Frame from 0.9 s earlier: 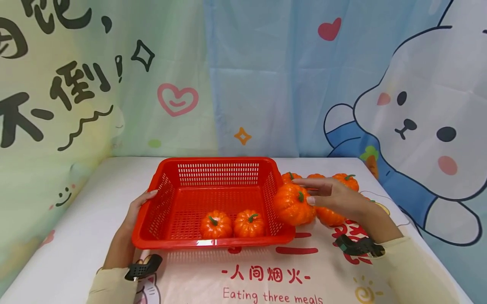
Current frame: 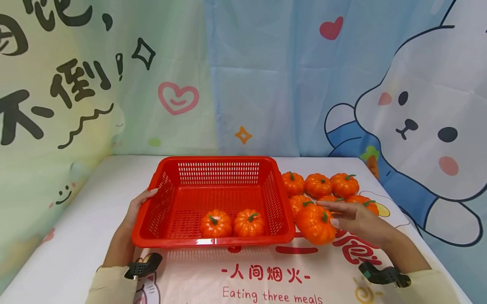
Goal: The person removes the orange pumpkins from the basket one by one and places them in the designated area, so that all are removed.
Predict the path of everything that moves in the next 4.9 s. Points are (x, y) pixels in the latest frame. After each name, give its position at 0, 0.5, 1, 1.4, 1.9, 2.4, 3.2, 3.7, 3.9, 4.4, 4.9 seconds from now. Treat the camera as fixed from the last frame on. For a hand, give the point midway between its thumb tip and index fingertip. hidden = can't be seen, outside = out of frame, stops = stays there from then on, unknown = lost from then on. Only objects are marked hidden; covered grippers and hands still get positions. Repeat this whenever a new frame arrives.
small orange pumpkin: (317, 224) (314, 238) (312, 242) (312, 243) (312, 242) (307, 247) stops
right hand: (326, 210) (323, 224) (322, 228) (321, 227) (323, 226) (325, 223) (318, 211) (302, 201) (295, 198) (280, 190) (261, 180)

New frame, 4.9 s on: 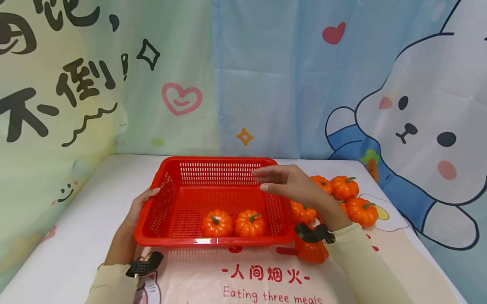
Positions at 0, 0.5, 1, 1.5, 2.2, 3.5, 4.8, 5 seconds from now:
small orange pumpkin: (218, 225) (218, 225) (218, 225) (218, 225) (217, 225) (214, 220) (238, 207) (249, 207)
right hand: (263, 181) (241, 185) (222, 196) (221, 199) (221, 214) (220, 207) (249, 190) (258, 191)

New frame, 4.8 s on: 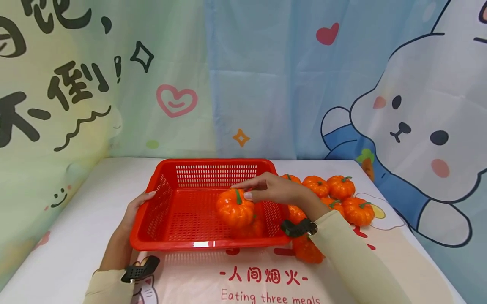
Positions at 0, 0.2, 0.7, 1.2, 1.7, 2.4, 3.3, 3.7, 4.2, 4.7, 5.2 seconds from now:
small orange pumpkin: (235, 209) (246, 209) (266, 213) (282, 216) (300, 221) (331, 232) (347, 240) (346, 244) (344, 243) stops
right hand: (245, 191) (254, 192) (274, 196) (290, 199) (308, 204) (338, 216) (356, 228) (354, 232) (352, 230) (357, 221) (337, 207)

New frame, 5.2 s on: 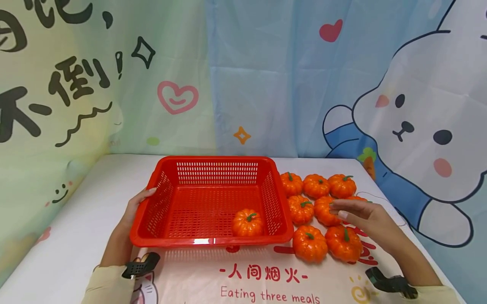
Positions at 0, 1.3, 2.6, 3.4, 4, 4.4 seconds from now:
small orange pumpkin: (248, 224) (248, 224) (248, 224) (243, 225) (237, 222) (237, 217)
right hand: (338, 206) (273, 184) (243, 202) (242, 209) (239, 206) (240, 199)

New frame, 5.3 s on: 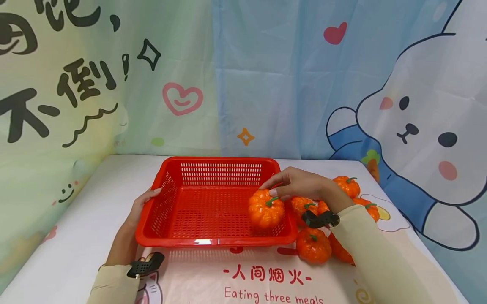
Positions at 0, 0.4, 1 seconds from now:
small orange pumpkin: (266, 209) (286, 207) (324, 213)
right hand: (271, 191) (293, 190) (332, 195)

